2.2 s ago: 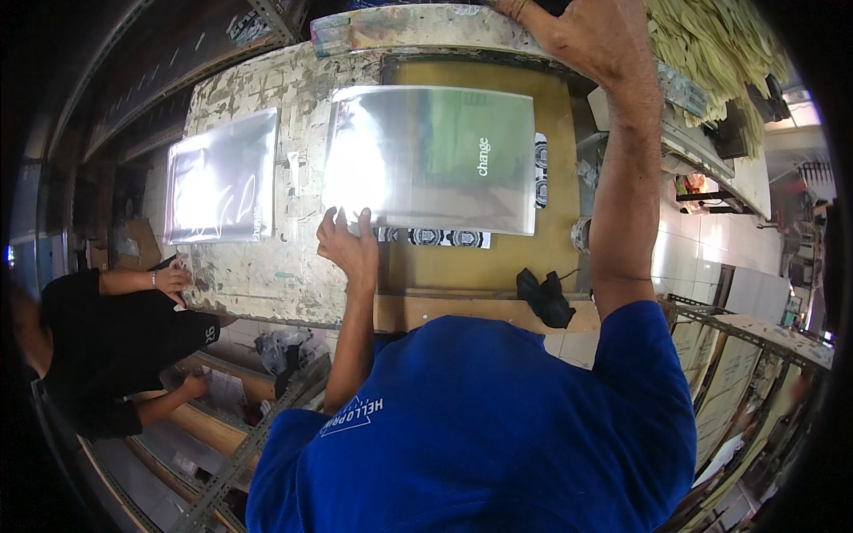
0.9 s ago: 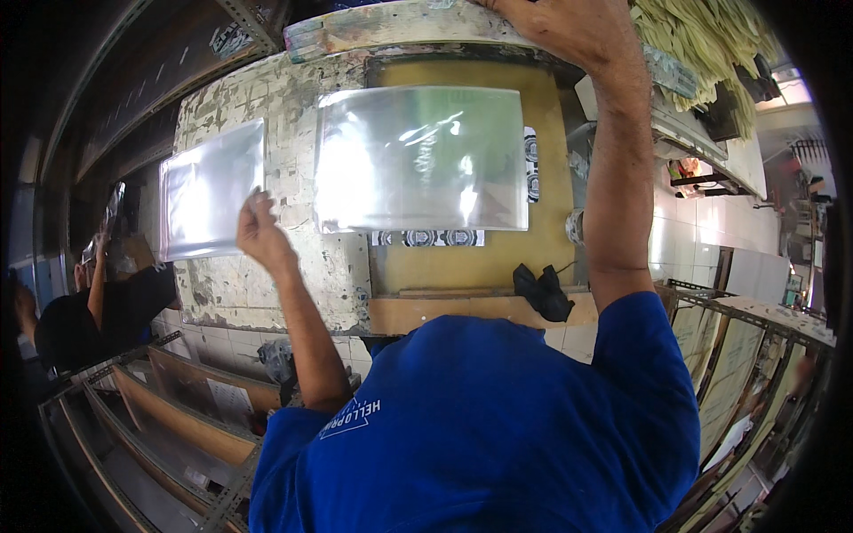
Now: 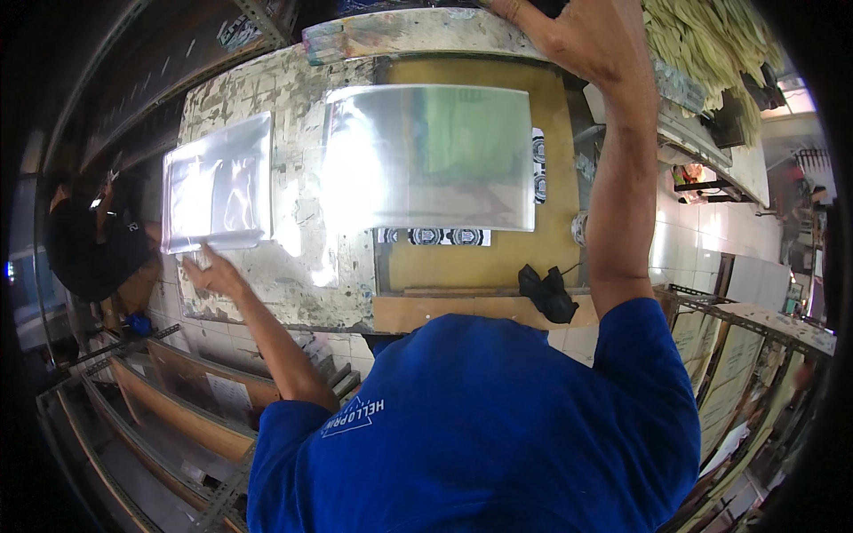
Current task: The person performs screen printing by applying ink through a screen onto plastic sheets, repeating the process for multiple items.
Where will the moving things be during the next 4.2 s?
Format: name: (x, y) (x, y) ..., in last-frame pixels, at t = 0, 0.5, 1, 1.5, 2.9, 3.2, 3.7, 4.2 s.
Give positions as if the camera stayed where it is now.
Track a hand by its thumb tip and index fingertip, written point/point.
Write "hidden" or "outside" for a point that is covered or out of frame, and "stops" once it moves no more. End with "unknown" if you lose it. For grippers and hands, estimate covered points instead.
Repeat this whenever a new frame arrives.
ink-stained screen printing frame: (486, 33) (484, 121) (483, 133) (483, 130) (482, 28) (494, 26) stops
small dark squeegee: (544, 7) (506, 154) (484, 182) (486, 71) hidden hidden hidden hidden
left hand: (206, 243)/(187, 253) (426, 223)/(378, 182) (428, 244)/(391, 215) (430, 245)/(389, 214) (416, 261)/(406, 253) stops
right hand: outside (511, 162)/(507, 132) (485, 196)/(474, 158) (486, 79)/(479, 56) outside outside outside outside

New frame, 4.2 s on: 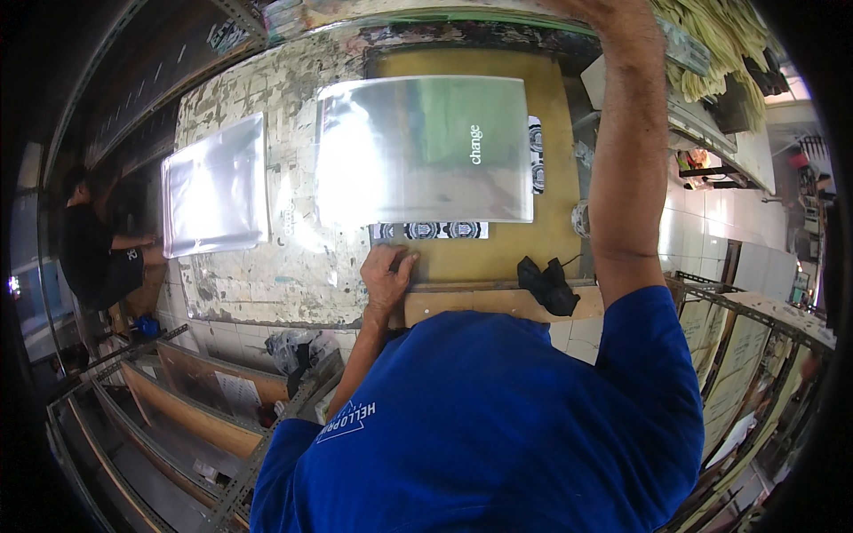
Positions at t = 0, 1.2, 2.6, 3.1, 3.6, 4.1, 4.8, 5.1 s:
ink-stained screen printing frame: (473, 11) (474, 14) (472, 12) (478, 16) (473, 24) (475, 116) stops
small dark squeegee: hidden hidden hidden hidden hidden (492, 157) (480, 100) (475, 52)
clear plastic sheet: (424, 148) (424, 148) (420, 147) (305, 170) (265, 205) (258, 211) stops
left hand: (414, 255)/(404, 251) (372, 225)/(362, 223) (330, 180)/(327, 174) (219, 231)/(223, 232) (201, 236)/(194, 250) (415, 228)/(375, 189) (420, 240)/(383, 211) (421, 239)/(383, 209)
right hand: outside outside outside outside outside (494, 162)/(488, 130) (484, 111)/(472, 77) (479, 62)/(468, 43)

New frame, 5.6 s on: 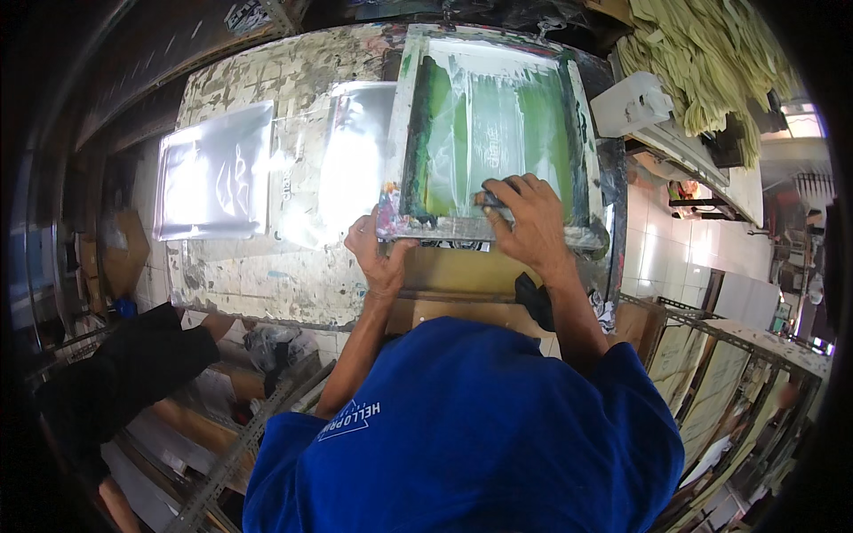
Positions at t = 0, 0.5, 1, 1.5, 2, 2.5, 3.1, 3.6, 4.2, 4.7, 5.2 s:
ink-stained screen printing frame: (493, 131) (513, 71) (513, 32) (516, 30) (513, 29) (516, 29) (518, 30) (508, 31) (494, 134) (488, 137) (486, 135)
small dark squeegee: (496, 199) (554, 30) hidden hidden hidden hidden hidden hidden (501, 178) (487, 157) (491, 107)
clear plastic sheet: (421, 152) (421, 152) (421, 152) (421, 152) (421, 152) (430, 157) (330, 168) (250, 195) (259, 202) stops
left hand: (411, 239)/(381, 209) (376, 207)/(355, 183) (375, 227)/(357, 219) (367, 217)/(353, 218) (360, 218)/(347, 216) (354, 206)/(352, 210) (226, 209)/(227, 210) (179, 253)/(174, 267) (427, 238)/(387, 199) (422, 248)/(387, 220) (420, 247)/(387, 217)
right hand: (489, 211)/(490, 187) (525, 45)/(549, 23) outside outside outside outside outside outside (501, 183)/(501, 153) (491, 172)/(480, 135) (496, 119)/(487, 97)

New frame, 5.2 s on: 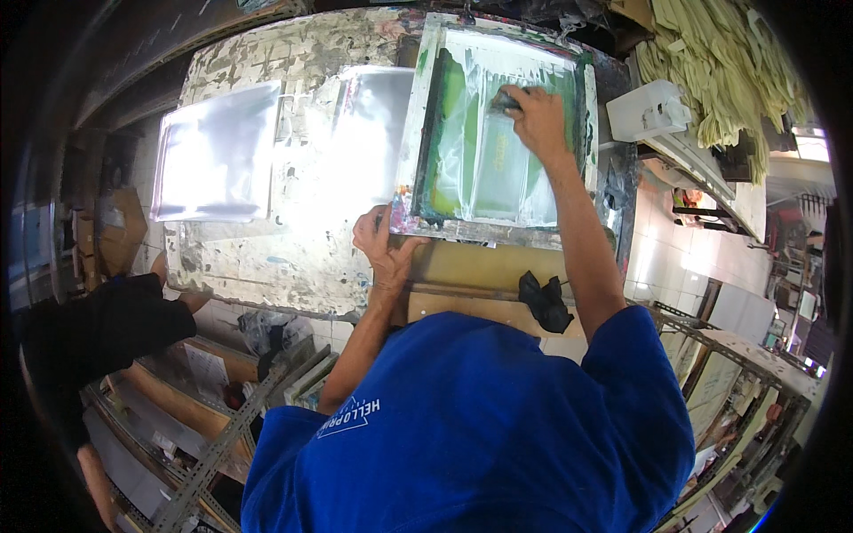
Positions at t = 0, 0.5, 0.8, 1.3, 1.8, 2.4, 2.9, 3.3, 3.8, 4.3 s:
ink-stained screen printing frame: (500, 129) (520, 118) (542, 77) (546, 34) (549, 33) (552, 32) (551, 39) (543, 40) (510, 116) (500, 130)
small dark squeegee: (507, 101) (529, 193) (595, 45) hidden hidden hidden hidden hidden (547, 142) (488, 195)
clear plastic sheet: (428, 140) (428, 140) (428, 140) (428, 140) (445, 148) (434, 149) (307, 160) (259, 168) (263, 187) (263, 187)
left hand: (425, 239)/(393, 206) (417, 204)/(377, 175) (370, 181)/(352, 173) (370, 205)/(355, 205) (358, 205)/(350, 206) (323, 163)/(317, 160) (209, 212)/(208, 215) (179, 237)/(179, 246) (407, 193)/(348, 138) (422, 235)/(394, 206)
right hand: (511, 113)/(503, 90) (509, 198)/(528, 167) (557, 51)/(585, 28) outside outside outside outside outside (534, 142)/(548, 114) (499, 207)/(485, 166)

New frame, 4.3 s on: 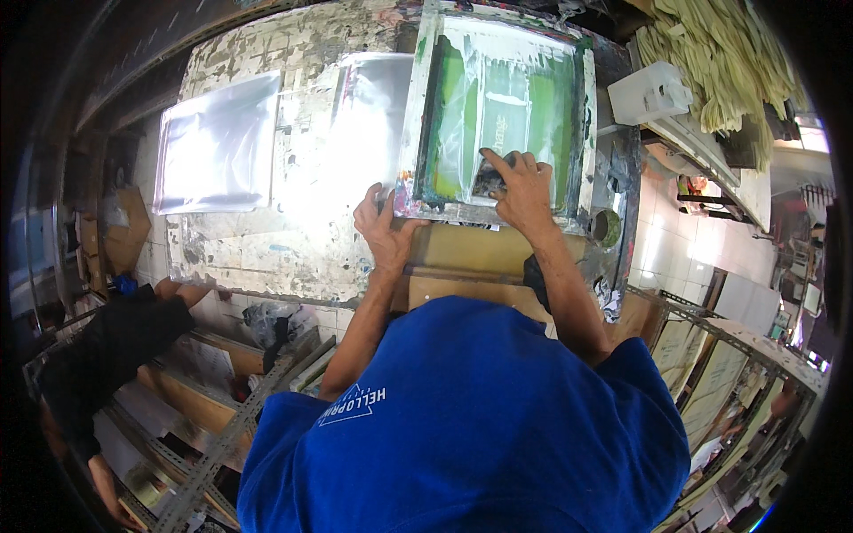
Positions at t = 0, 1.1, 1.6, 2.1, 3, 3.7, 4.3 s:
ink-stained screen printing frame: (501, 113) (519, 103) (541, 32) (542, 29) (534, 25) (516, 35) (499, 113)
small dark squeegee: (490, 179) (521, 177) (595, 6) (599, 4) (600, 2) (597, 12) (501, 179)
clear plastic sheet: (426, 127) (426, 127) (426, 127) (447, 133) (319, 148) (244, 239) (251, 241)
left hand: (425, 220)/(396, 192) (417, 191)/(376, 160) (372, 191)/(360, 192) (371, 187)/(364, 190) (216, 215)/(214, 217) (196, 226)/(180, 240) (432, 221)/(395, 183)
right hand: (501, 191)/(486, 149) (506, 181)/(521, 145) outside outside outside (563, 17)/outside (502, 185)/(498, 153)

